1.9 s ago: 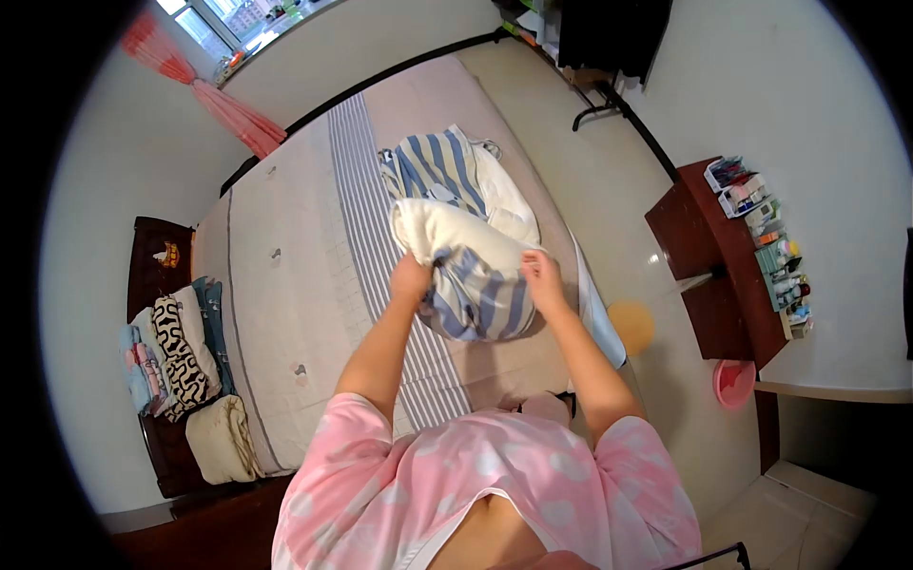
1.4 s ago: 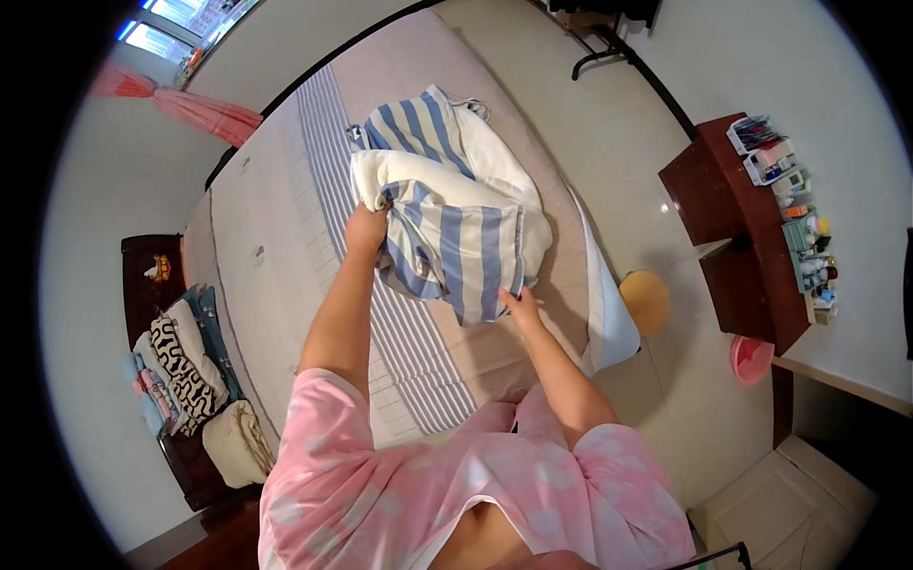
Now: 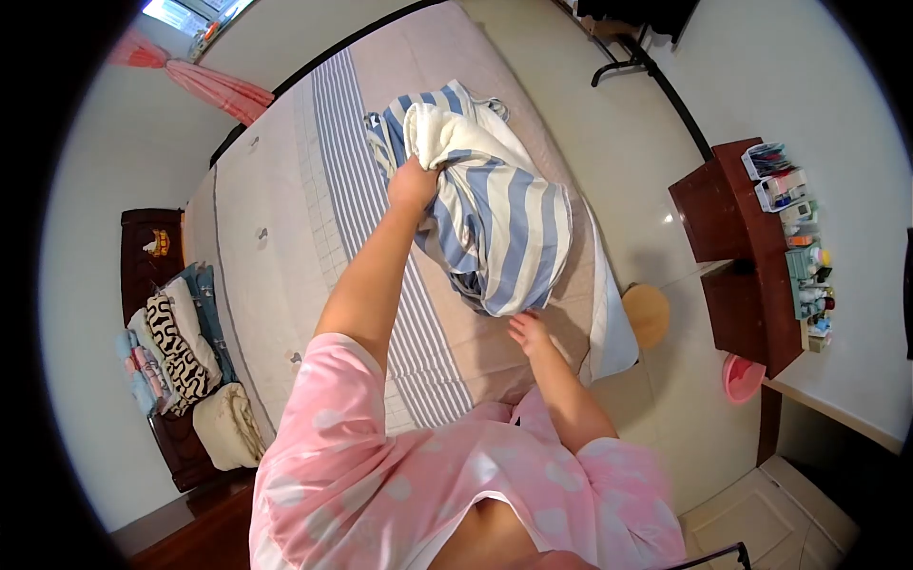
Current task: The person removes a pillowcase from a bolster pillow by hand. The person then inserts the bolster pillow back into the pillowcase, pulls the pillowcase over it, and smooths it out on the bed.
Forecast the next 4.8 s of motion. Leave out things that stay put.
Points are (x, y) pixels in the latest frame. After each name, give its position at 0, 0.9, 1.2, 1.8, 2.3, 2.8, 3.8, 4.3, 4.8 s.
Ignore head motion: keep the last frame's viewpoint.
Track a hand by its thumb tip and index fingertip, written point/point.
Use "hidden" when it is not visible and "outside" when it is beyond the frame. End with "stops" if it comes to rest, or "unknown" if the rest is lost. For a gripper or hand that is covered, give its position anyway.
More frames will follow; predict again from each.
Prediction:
blue and cream striped pillowcase: (482, 217) (485, 220) (448, 186) (457, 184) (473, 175) (459, 183) (460, 199) (429, 243) (429, 242)
white bolster pillow: (468, 142) (477, 157) (520, 198) (529, 198) (532, 208) (523, 215) (517, 235) (471, 283) (468, 282)
left hand: (442, 164)/(422, 165) (447, 206)/(447, 183) (495, 269)/(504, 225) (520, 290)/(527, 243) (505, 291)/(515, 267) (486, 297)/(491, 266) (479, 297)/(478, 271) (423, 379)/(419, 370) (485, 337)/(468, 311)
right hand: (520, 312)/(518, 308) (540, 262)/(525, 257) (539, 285)/(525, 282) (536, 282)/(531, 284) (558, 273)/(573, 243) (505, 272)/(508, 242) (564, 258)/(555, 270) (471, 334)/(480, 307) (529, 309)/(527, 302)

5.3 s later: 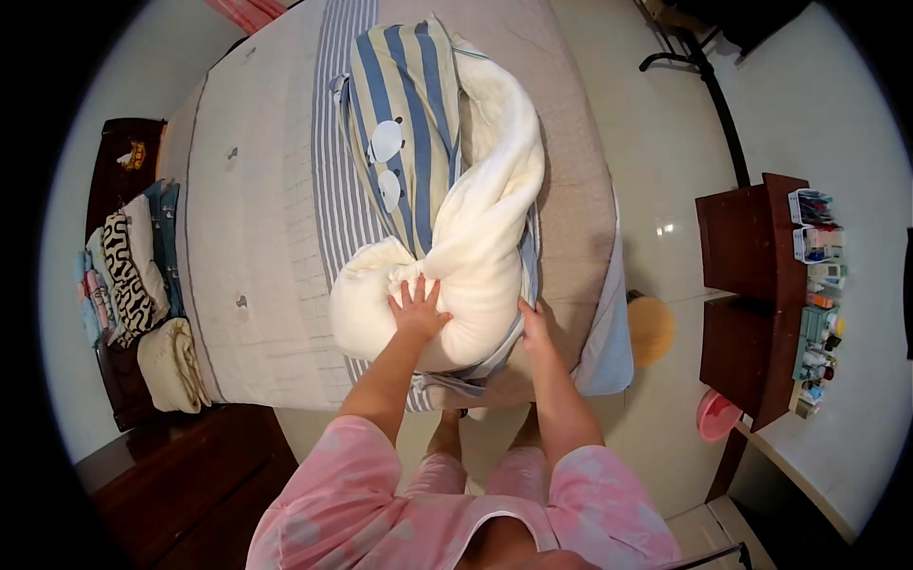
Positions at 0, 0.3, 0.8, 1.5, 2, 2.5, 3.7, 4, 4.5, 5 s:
blue and cream striped pillowcase: (414, 188) (415, 183) (410, 191) (417, 179) (423, 173) (410, 162) (419, 191) (407, 209) (408, 206) (346, 260)
white bolster pillow: (464, 249) (460, 250) (453, 252) (449, 235) (459, 234) (459, 233) (399, 298) (395, 303) (402, 313) (462, 323)
right hand: (522, 296)/(524, 296) (496, 307)/(500, 302) (444, 381)/(444, 379) (531, 174)/(517, 186) (571, 144)/(560, 142) (551, 138)/(549, 140) (430, 339)/(442, 308) (427, 360)/(438, 313) (465, 359)/(491, 320) (479, 393)/(526, 312)

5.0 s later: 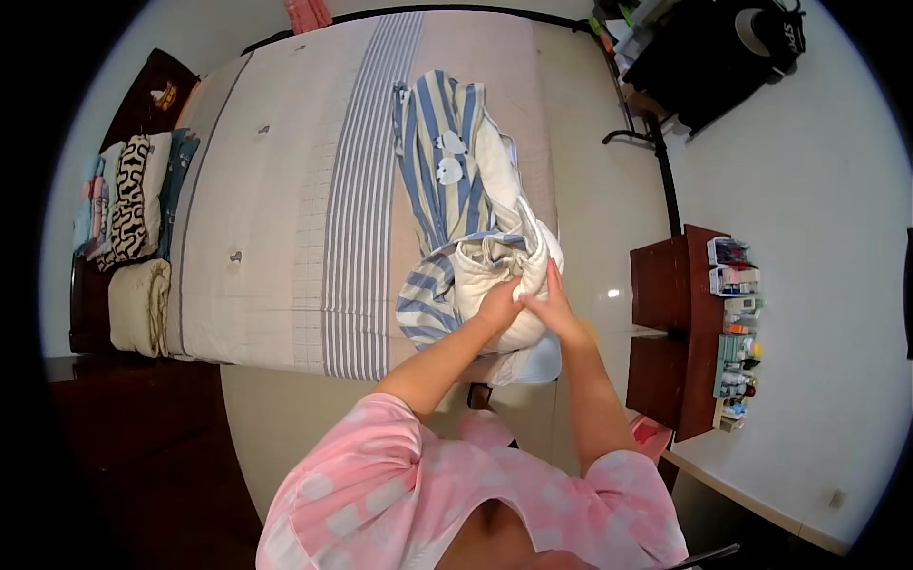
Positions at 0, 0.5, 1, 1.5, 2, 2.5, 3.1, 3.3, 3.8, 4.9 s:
blue and cream striped pillowcase: (449, 207) (459, 211) (471, 207) (454, 206) (466, 208) (467, 203) (453, 211) (456, 209) (467, 220) (486, 216)
white bolster pillow: (511, 259) (521, 271) (522, 252) (523, 247) (525, 251) (526, 250) (518, 275) (517, 278) (535, 267) (534, 248)
left hand: (526, 301)/(524, 280) (504, 335)/(500, 295) (523, 293)/(547, 266) (506, 252)/(499, 233) (514, 240)/(504, 225) (511, 251)/(503, 233) (496, 325)/(502, 307) (499, 333)/(504, 318) (531, 289)/(533, 270) (536, 283)/(525, 281)
right hand: (520, 299)/(549, 257) (548, 283)/(551, 269) (527, 290)/(527, 266) (522, 349)/(524, 343) (530, 332)/(518, 327) (543, 319)/(529, 315) (548, 297)/(543, 298) (553, 301)/(550, 303) (548, 345)/(548, 347) (561, 317)/(572, 305)

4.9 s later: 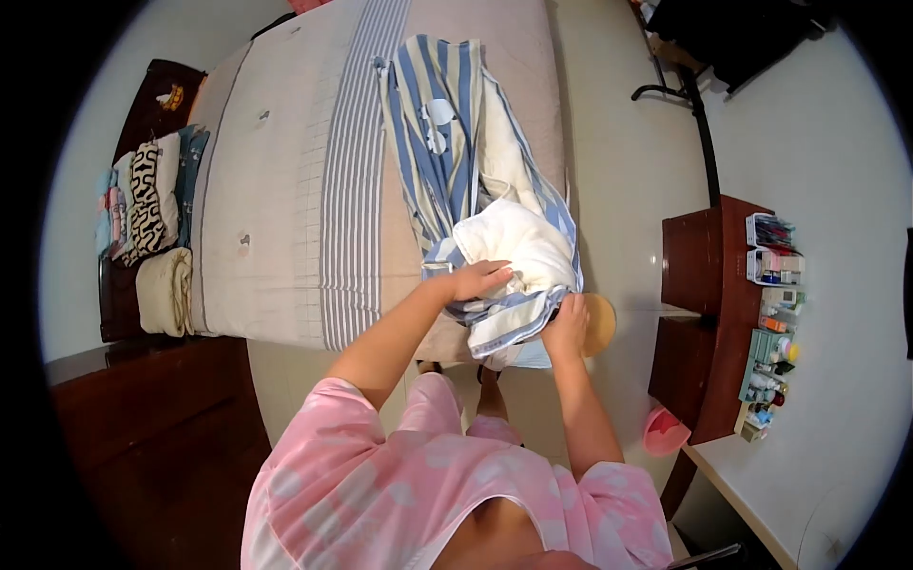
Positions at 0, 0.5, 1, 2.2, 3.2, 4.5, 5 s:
blue and cream striped pillowcase: (456, 192) (444, 183) (438, 183) (416, 221) (378, 269) (348, 267) (357, 239)
white bolster pillow: (514, 228) (499, 220) (493, 213) (492, 221) (424, 227) (394, 202) (404, 186)
left hand: (510, 272)/(508, 265) (486, 343)/(496, 325) (479, 283)/(477, 275) (412, 305)/(408, 297) (325, 269)/(325, 251) (403, 334)/(411, 312) (351, 237)/(386, 250)
right hand: (545, 310)/(560, 297) (541, 262)/(545, 262) (505, 269)/(518, 256) (440, 312)/(453, 286) (431, 331)/(426, 308) (392, 280)/(403, 269) (398, 310)/(409, 314)

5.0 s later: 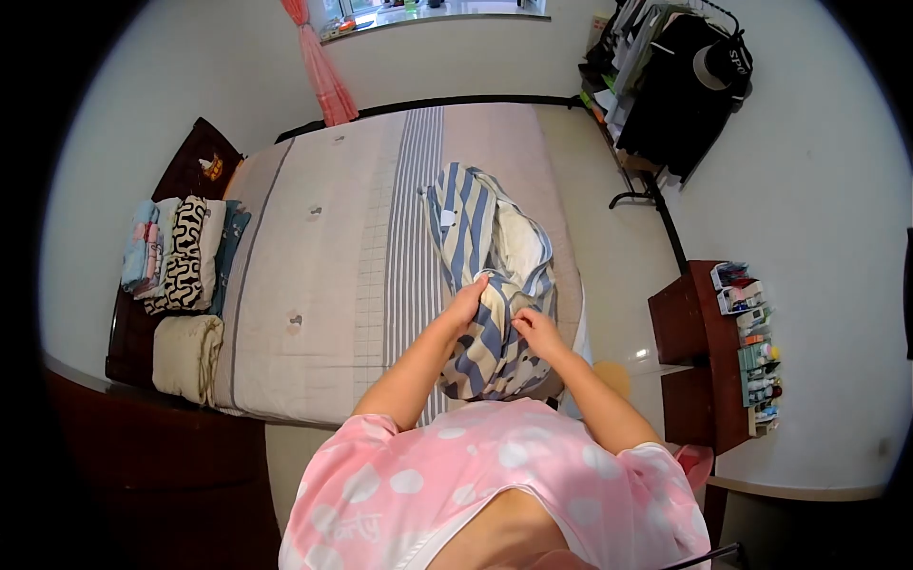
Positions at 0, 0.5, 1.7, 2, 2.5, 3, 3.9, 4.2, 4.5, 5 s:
blue and cream striped pillowcase: (485, 278) (479, 274) (487, 281) (488, 281) (493, 281) (480, 287) (504, 294) (501, 303) stops
white bolster pillow: (519, 245) (517, 246) (517, 250) (519, 250) (522, 252) (516, 247) (528, 289) (533, 279) (535, 274) (533, 282)
left hand: (484, 275)/(500, 288) (510, 326)/(503, 302) (488, 292)/(504, 303) (486, 291)/(502, 302) (493, 294)/(504, 305) (465, 342)/(476, 337) (458, 362)/(467, 357) (442, 366)/(436, 348) (467, 378)/(457, 377) (465, 341)/(465, 344)
right hand: (513, 321)/(517, 326) (523, 290)/(523, 300) (535, 312)/(547, 310) (551, 303)/(545, 308) (540, 309)/(537, 316) (483, 335)/(471, 324) (488, 377)/(486, 365) (495, 364)/(510, 362) (499, 356)/(511, 361) (500, 376)/(512, 375)

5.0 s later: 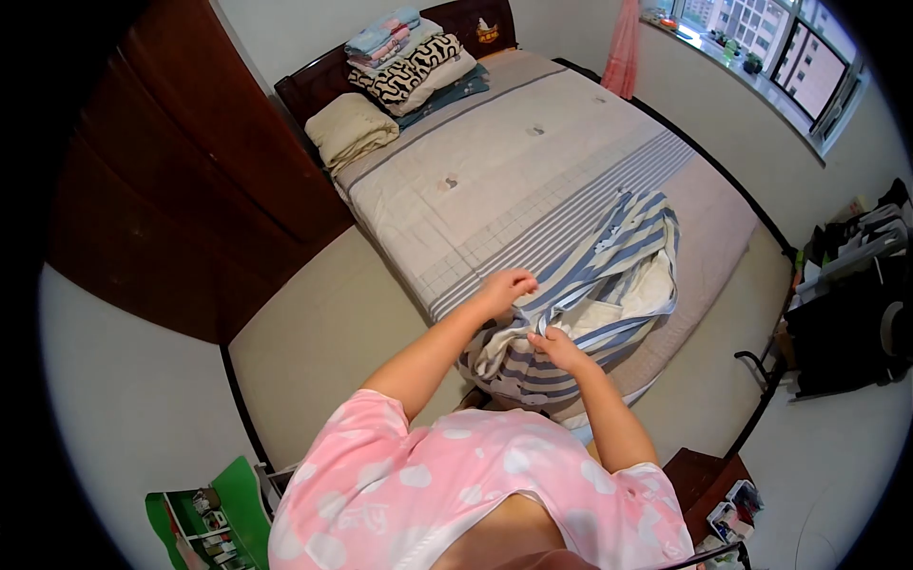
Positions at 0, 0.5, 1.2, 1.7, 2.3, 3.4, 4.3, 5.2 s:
blue and cream striped pillowcase: (585, 292) (575, 291) (582, 290) (590, 300) (565, 342) (580, 391) stops
white bolster pillow: (621, 302) (618, 301) (624, 301) (639, 305) (620, 341) hidden hidden hidden
left hand: (534, 283)/(532, 287) (504, 294)/(502, 292) (518, 321)/(512, 307) (495, 331)/(489, 321) (479, 425)/(481, 416) (506, 451)/(503, 421) (488, 446)/(483, 441) (505, 463)/(510, 450)
right hand: (528, 336)/(537, 348) (535, 326)/(538, 338) (550, 316)/(547, 327) (590, 339)/(586, 345) (540, 408)/(523, 411) (549, 514)/(553, 511) (541, 471)/(556, 463) (571, 487)/(586, 486)

